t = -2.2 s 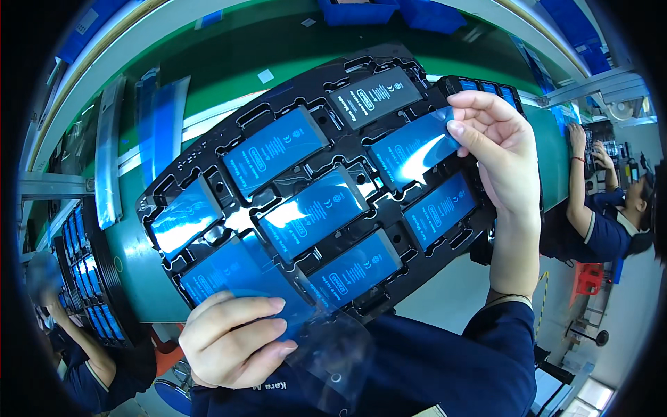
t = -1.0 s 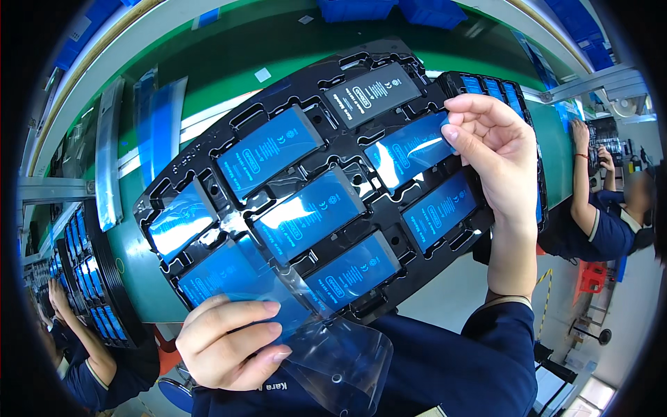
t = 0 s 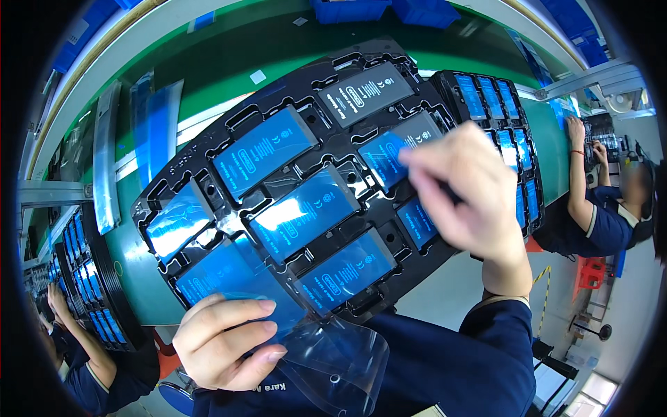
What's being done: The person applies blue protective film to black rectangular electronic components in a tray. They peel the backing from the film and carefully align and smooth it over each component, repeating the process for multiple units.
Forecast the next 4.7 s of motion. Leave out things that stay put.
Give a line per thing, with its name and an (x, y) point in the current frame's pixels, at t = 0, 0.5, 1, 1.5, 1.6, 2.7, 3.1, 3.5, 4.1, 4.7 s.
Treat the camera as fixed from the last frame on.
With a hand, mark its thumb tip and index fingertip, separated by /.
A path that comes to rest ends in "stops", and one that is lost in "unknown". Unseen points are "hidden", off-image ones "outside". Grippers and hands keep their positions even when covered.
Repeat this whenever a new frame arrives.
clear film backing strip: (313, 337) (316, 336) (315, 336) (316, 338) (315, 337) (323, 336) (329, 337) (315, 345) (282, 350) (277, 354)
blue protective film: (387, 158) (417, 150) (408, 150) (403, 149) stops
blue protective film: (257, 294) (259, 294) (258, 293) (257, 295) (259, 293) (250, 288) (253, 308) (255, 321) (367, 85) (366, 94)
left hand: (291, 350)/(269, 326) (293, 351)/(271, 327) (293, 353)/(271, 326) (294, 353)/(270, 327) (295, 353)/(270, 326) (243, 297)/(216, 265) (250, 296)/(241, 274) (246, 308)/(247, 283) (175, 305)/(205, 307) (173, 318)/(201, 317)
right hand: (426, 176)/(415, 162) (457, 126)/(456, 102) (445, 127)/(447, 106) (442, 128)/(443, 108) (441, 129)/(441, 111) (274, 291)/(216, 241) (278, 290)/(231, 272) (299, 312)/(277, 310) (396, 58)/(392, 45) (394, 67)/(391, 50)

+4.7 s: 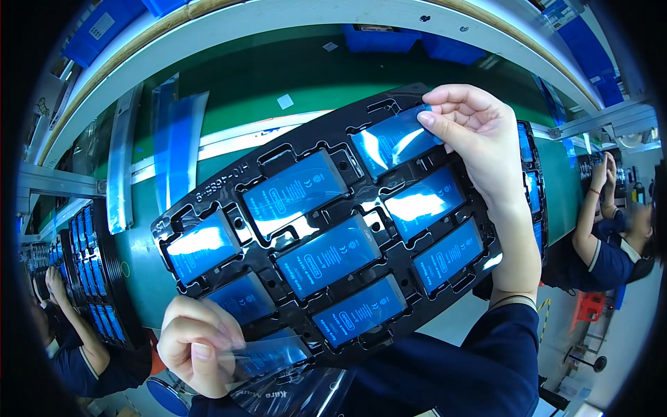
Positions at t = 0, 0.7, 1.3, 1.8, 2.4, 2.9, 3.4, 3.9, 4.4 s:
black plastic tray of batteries: (329, 238) (329, 238) (329, 238) (338, 238) (395, 177) (443, 145) (528, 195) (533, 212) (519, 194)
clear film backing strip: (287, 375) (287, 376) (288, 377) (249, 378) (207, 322) (206, 305) (206, 305) hidden hidden
blue protective film: (423, 204) (423, 204) (423, 204) (427, 199) (459, 159) (515, 122) (544, 157) hidden hidden
blue protective film: (396, 141) (396, 142) (396, 144) (408, 132) (440, 101) (487, 68) (490, 108) hidden hidden
right hand: (426, 118)/(425, 99) (426, 117)/(424, 99) (423, 122)/(421, 105) (454, 156)/(461, 107) (499, 155)/(503, 158) (555, 160)/(549, 132) (565, 268)/(572, 255) (540, 290)/(541, 281) (510, 254)/(523, 249)

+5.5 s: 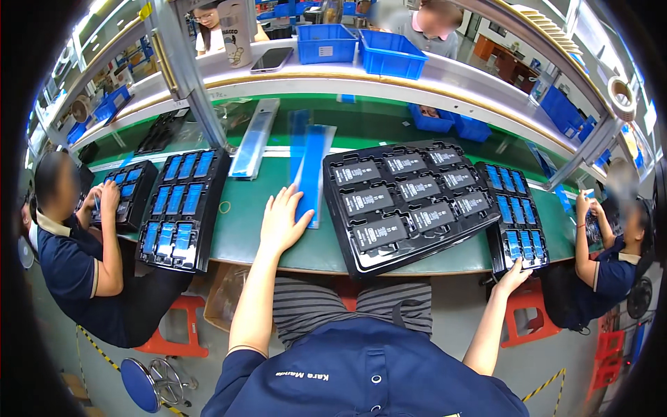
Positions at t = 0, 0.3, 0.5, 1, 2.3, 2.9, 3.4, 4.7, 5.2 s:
black plastic tray of batteries: (516, 212) (516, 211) (517, 213) (516, 214) (485, 189) stops
clear backing strip with blue films: (311, 175) (311, 175) (311, 175) (310, 177) (334, 194) (307, 190) (308, 188) (329, 181) (319, 166)
blue protective film: hidden hidden hidden hidden (353, 246) (391, 255) (389, 255) (376, 231) (376, 231)
blue protective film: hidden hidden hidden hidden hidden hidden hidden (355, 209) (366, 194)
left hand: (309, 213)/(300, 193) (312, 215)/(302, 190) (311, 216)/(302, 193) (310, 214)/(304, 196) (344, 251)/(340, 230) (348, 260)/(312, 205) (352, 260)/(314, 200) (348, 230)/(339, 204) (295, 200)/(305, 208)
right hand: (521, 258)/(530, 258) (522, 258)/(531, 262) (522, 260)/(531, 265) (523, 261)/(530, 264) (372, 243)/(369, 228) (407, 230)/(406, 216) (404, 231)/(403, 217) (372, 221)/(354, 201) (390, 187)/(383, 180)

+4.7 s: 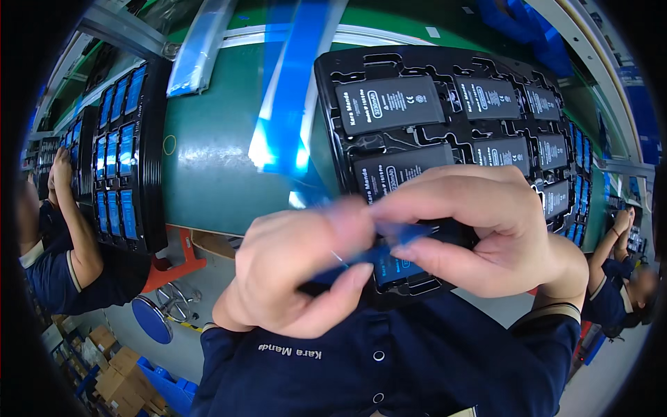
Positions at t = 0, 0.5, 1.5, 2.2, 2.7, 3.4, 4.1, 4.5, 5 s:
clear backing strip with blue films: (318, 214) (275, 181) (314, 190) (322, 169) (321, 120) (322, 37) (205, 59) (198, 56) (203, 54)
blue protective film: (386, 240) (420, 203) (411, 185) (403, 180) stops
blue protective film: hidden hidden hidden hidden hidden (459, 26) (399, 113) stops
left hand: (362, 264)/(347, 227) (234, 224)/(270, 197) (341, 190)/(327, 197) (354, 196)/(325, 197) (377, 85)/(393, 29) (291, 46)/(251, 37) (204, 47)/(179, 53) (209, 53)/(188, 50) (210, 53)/(188, 49)
right hand: (415, 258)/(386, 210) (481, 205)/(473, 181) (452, 176)/(454, 143) (447, 180)/(445, 142) (455, 84)/outside (507, 43)/(494, 21) (438, 103)/(439, 81) stops

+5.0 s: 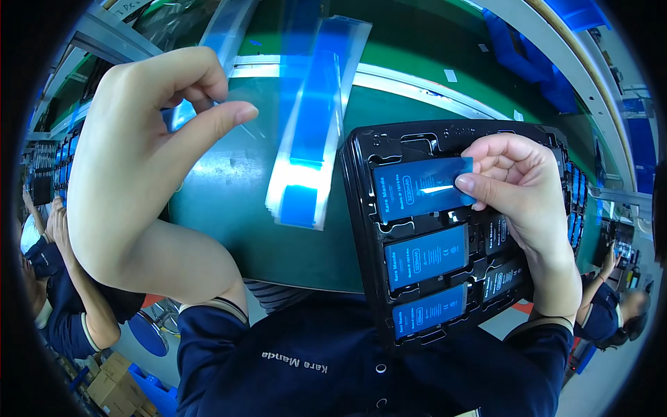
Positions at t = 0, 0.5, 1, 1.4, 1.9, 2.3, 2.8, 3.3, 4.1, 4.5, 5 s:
clear backing strip with blue films: (221, 115) (223, 114) (383, 169) (434, 203) (434, 192) (443, 182) (404, 131) (389, 100) (382, 111) (416, 169) (227, 300)
blue protective film: (180, 115) (180, 113) (379, 169) (448, 208) (450, 195) (462, 191) (524, 146) (503, 173) (501, 172) stops
left hand: (230, 115)/(203, 106) (234, 118)/(209, 105) (372, 276)/(350, 224) (417, 211)/(459, 173) (431, 181)/(456, 159) (456, 191)/(433, 172) (419, 128)/(316, 140) (389, 79)/(291, 121) (386, 80)/(285, 124) (422, 187)/(313, 185) (219, 309)/(221, 309)
right hand: (460, 180)/(463, 156) (458, 184)/(459, 159) (468, 209)/(469, 113) (464, 215)/(466, 133) (478, 202)/(480, 149) (497, 191)/(495, 166) (550, 153)/(546, 137) (529, 169)/(530, 147) (526, 169)/(527, 152) (523, 174)/(529, 149) (521, 184)/(525, 163)

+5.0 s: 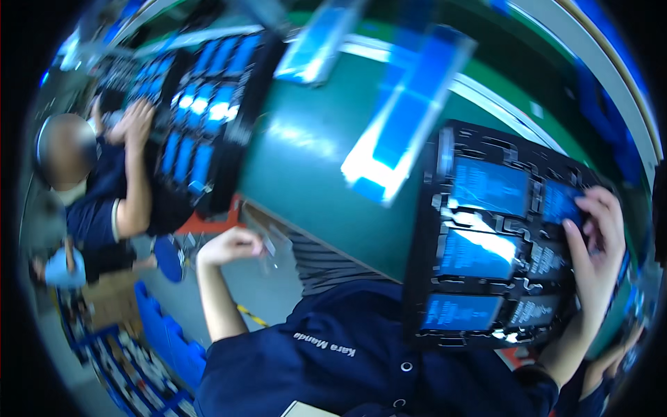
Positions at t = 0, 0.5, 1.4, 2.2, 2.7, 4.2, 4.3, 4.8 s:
clear backing strip with blue films: (269, 248) (267, 218) hidden hidden hidden hidden hidden hidden
clear backing strip with blue films: (410, 115) (410, 115) (412, 112) (522, 122) (517, 87) stops
blue protective film: hidden hidden hidden (560, 197) (591, 252) (546, 262) stops
left hand: (258, 252)/(259, 254) (252, 206)/(254, 205) (379, 160)/(391, 130) (535, 183)/(545, 173) (553, 125)/(539, 115) (540, 141)/(529, 119) stops
right hand: (575, 228)/(583, 207) (580, 218)/(585, 201) (568, 226)/(579, 209) (565, 218)/(580, 200) (605, 268)/(614, 252) (567, 262)/(575, 243) stops

